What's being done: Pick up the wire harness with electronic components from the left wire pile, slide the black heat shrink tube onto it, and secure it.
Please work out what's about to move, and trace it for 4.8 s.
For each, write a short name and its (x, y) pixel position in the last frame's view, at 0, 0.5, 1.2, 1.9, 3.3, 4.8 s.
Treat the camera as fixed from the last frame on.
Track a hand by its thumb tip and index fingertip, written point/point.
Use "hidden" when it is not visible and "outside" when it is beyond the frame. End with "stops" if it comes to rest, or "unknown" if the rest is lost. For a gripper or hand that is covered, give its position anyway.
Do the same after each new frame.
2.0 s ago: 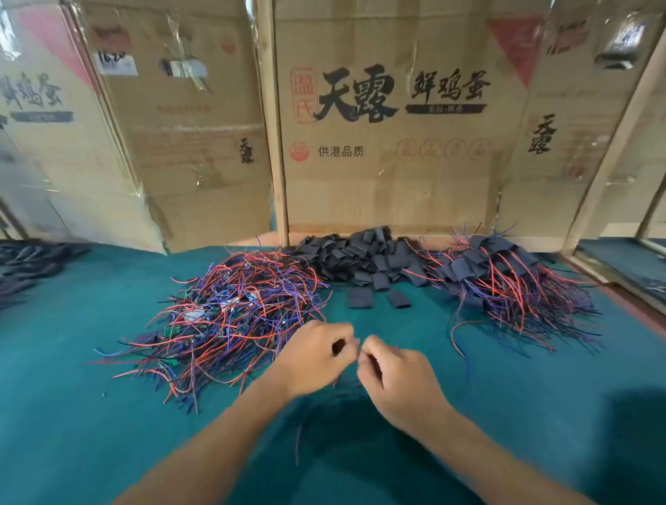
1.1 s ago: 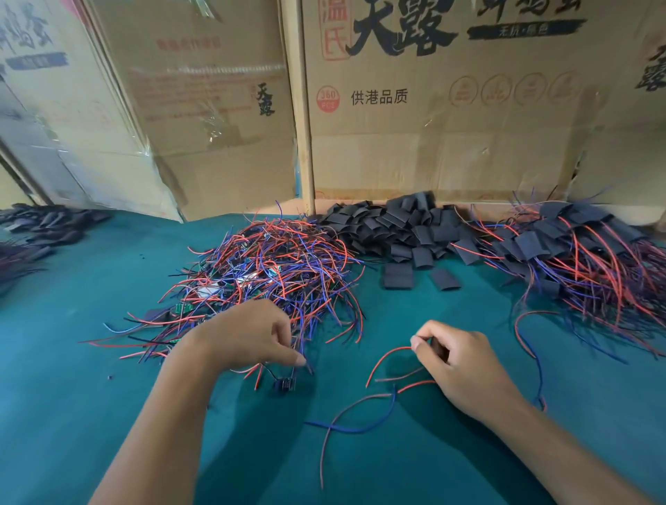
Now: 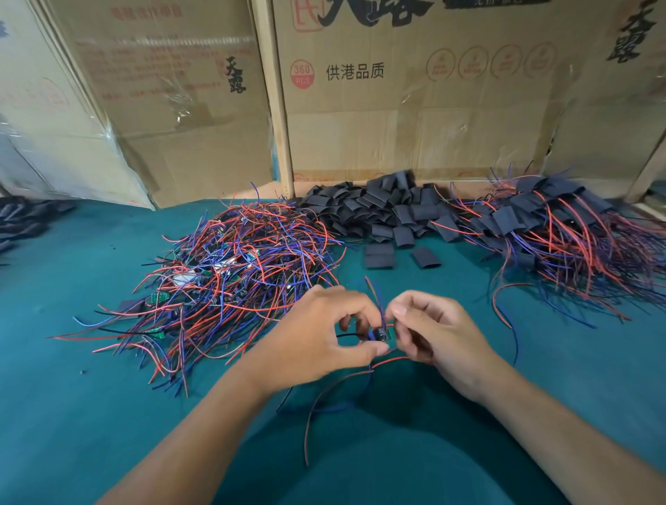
wire harness with small circuit board: (379, 334) (380, 345) (369, 326) (356, 318) (338, 342) (322, 351)
black heat shrink tube: hidden hidden hidden hidden (422, 226) (449, 312)
left hand: (387, 350)/(378, 334) (387, 357)/(381, 336) (375, 338)/(367, 329) (362, 327)/(350, 320) (354, 329)/(337, 321) (355, 328)/(361, 310)
right hand: (392, 306)/(391, 324) (380, 318)/(390, 327) (406, 287)/(421, 304) (455, 253)/(458, 280) (428, 230)/(424, 227) (431, 319)/(443, 305)

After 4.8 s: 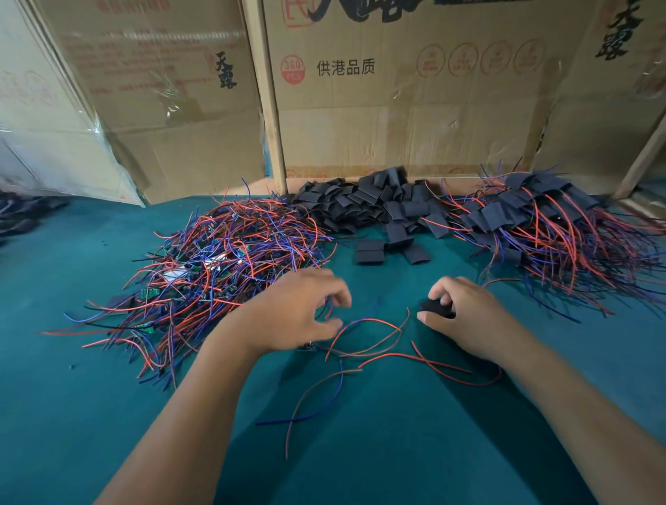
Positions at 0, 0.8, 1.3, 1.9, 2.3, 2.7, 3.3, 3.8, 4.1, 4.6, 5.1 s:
wire harness with small circuit board: (309, 346) (328, 352) (336, 326) (338, 330) (333, 337) (329, 340) (329, 340) (335, 338) (331, 344) (343, 321) (374, 306)
black heat shrink tube: (436, 307) (436, 309) (436, 308) (441, 299) (440, 295) (426, 301) (424, 287) (410, 302) (401, 314) (397, 316) (395, 309)
left hand: (342, 323)/(348, 305) (335, 354)/(342, 323) (332, 334)/(333, 331) (368, 295)/(360, 319) (366, 285)/(368, 314) (366, 291)/(368, 314) (368, 291)/(371, 314) (372, 302)/(373, 321) (334, 341)/(327, 321) (348, 329)/(340, 316) (381, 317)/(369, 305)
right hand: (418, 314)/(431, 300) (418, 314)/(432, 301) (419, 312)/(432, 300) (428, 300)/(437, 299) (432, 274)/(412, 296) (418, 310)/(408, 292) (414, 300)/(412, 282) (403, 316)/(394, 290) (393, 327)/(388, 301) (388, 327)/(382, 302) (388, 319)/(386, 292)

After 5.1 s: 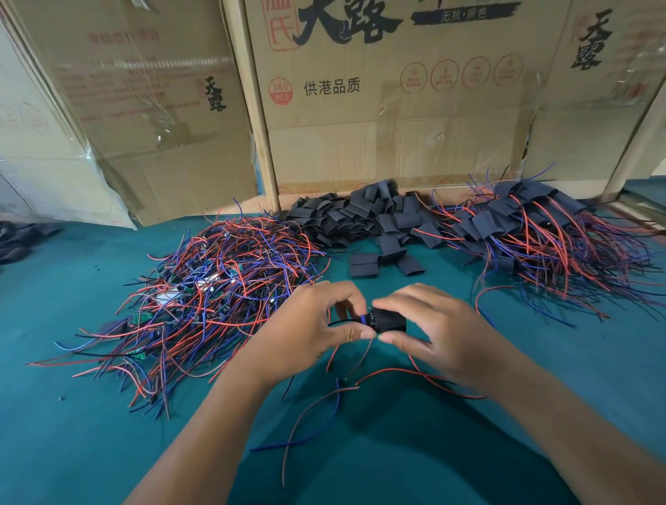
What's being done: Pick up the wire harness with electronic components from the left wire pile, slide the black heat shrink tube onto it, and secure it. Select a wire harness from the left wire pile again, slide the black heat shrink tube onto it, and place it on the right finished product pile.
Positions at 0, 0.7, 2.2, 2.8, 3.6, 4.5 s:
wire harness with small circuit board: (367, 320) (381, 312) (380, 322) (400, 306) (518, 188) hidden
black heat shrink tube: (389, 322) (395, 312) (386, 322) (406, 306) (518, 185) hidden
left hand: (376, 330)/(363, 319) (375, 320)/(371, 318) (373, 307)/(382, 316) (351, 291)/(350, 309) (356, 299)/(349, 316) (233, 276)/(222, 272)
right hand: (383, 332)/(380, 305) (388, 324)/(385, 295) (385, 329)/(385, 316) (404, 309)/(403, 303) (529, 188)/(525, 185) (387, 307)/(384, 306)

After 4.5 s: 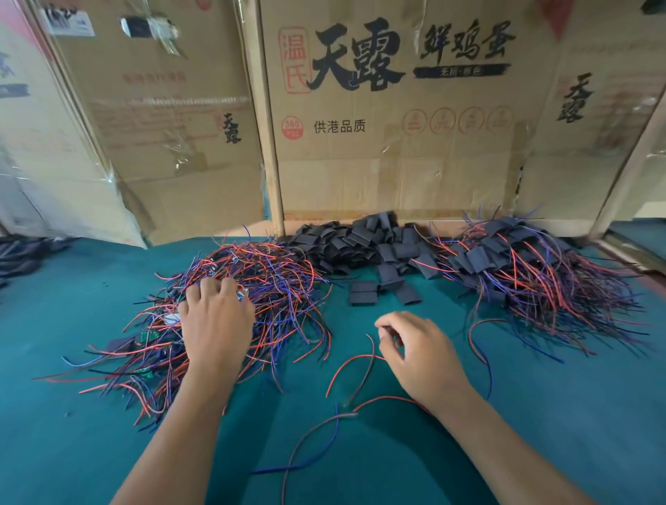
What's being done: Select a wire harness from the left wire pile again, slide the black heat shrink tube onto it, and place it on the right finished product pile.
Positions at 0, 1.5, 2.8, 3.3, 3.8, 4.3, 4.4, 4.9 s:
wire harness with small circuit board: hidden hidden (223, 256) (233, 218) (332, 295) (309, 296) stops
left hand: (240, 300)/(230, 296) (254, 285)/(265, 286) (241, 279)/(233, 267) (242, 214)/(236, 209) (328, 293)/(338, 285) (304, 291)/(314, 287) (306, 294)/(316, 289) (312, 294)/(318, 298)
right hand: (386, 337)/(383, 335) (374, 340)/(371, 345) (373, 340)/(370, 347) (373, 340)/(370, 348) (374, 339)/(373, 345) (396, 305)/(388, 306) (399, 286)/(391, 284) (355, 295)/(363, 291)

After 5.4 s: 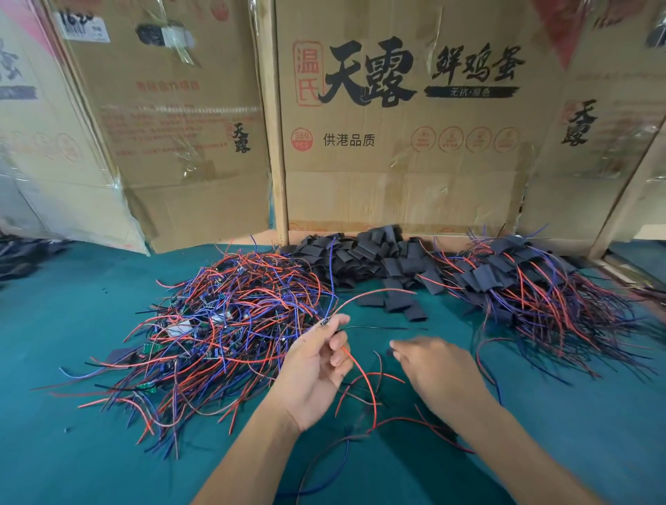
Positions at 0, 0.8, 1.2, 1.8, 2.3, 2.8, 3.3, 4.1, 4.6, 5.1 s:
wire harness with small circuit board: (328, 324) (336, 328) (336, 327) (328, 327) (327, 324) (339, 361) (307, 411) (360, 372) (357, 376) (308, 410)
black heat shrink tube: (384, 317) (420, 342) (402, 343) (376, 372) (373, 382) (428, 381) (395, 407) (427, 370) (422, 364) (401, 380)
left hand: (339, 323)/(348, 322) (333, 313)/(357, 313) (338, 316)/(357, 314) (328, 310)/(350, 314) (323, 309)/(341, 315) (353, 356)/(352, 363) (291, 372)/(265, 380) (377, 357)/(373, 376) (375, 354)/(372, 375) (329, 358)/(334, 363)
right hand: (398, 349)/(394, 344) (406, 349)/(415, 334) (393, 358)/(394, 323) (366, 389)/(367, 354) (363, 393)/(368, 376) (417, 390)/(418, 372) (387, 421)/(380, 393) (419, 384)/(418, 364) (419, 379)/(412, 356) (395, 389)/(388, 364)

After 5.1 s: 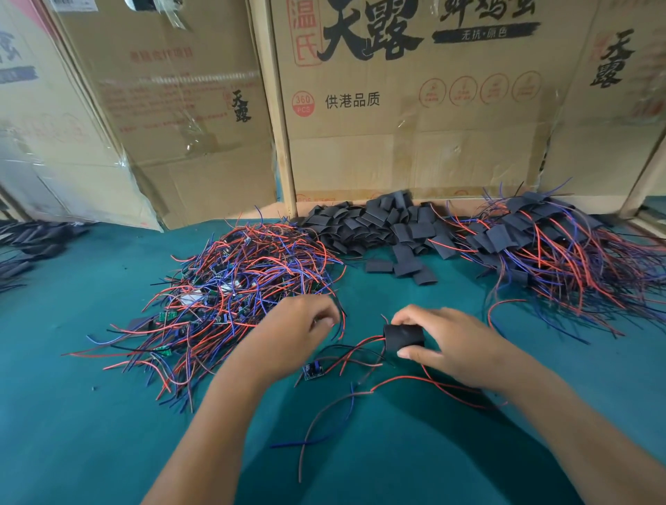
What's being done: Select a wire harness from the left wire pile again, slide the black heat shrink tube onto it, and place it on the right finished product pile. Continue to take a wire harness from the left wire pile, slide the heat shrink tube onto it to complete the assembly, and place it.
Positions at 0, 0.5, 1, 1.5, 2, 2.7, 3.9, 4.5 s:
wire harness with small circuit board: (313, 370) (322, 360) (363, 335) (366, 324) (374, 323) (380, 324) (390, 325) (518, 203)
black heat shrink tube: (404, 337) (397, 338) (390, 334) (392, 326) (392, 324) (396, 323) (401, 326) (515, 199)
left hand: (333, 319)/(338, 324) (325, 367)/(320, 356) (374, 345)/(365, 328) (375, 332)/(367, 323) (378, 331)/(367, 323) (369, 327)/(372, 326) (373, 325)/(373, 327) (352, 311)/(355, 291)
right hand: (400, 349)/(393, 325) (391, 348)/(385, 326) (385, 346)/(383, 322) (388, 337)/(384, 315) (389, 334)/(384, 311) (393, 331)/(384, 309) (392, 330)/(388, 316) (520, 194)/(539, 194)

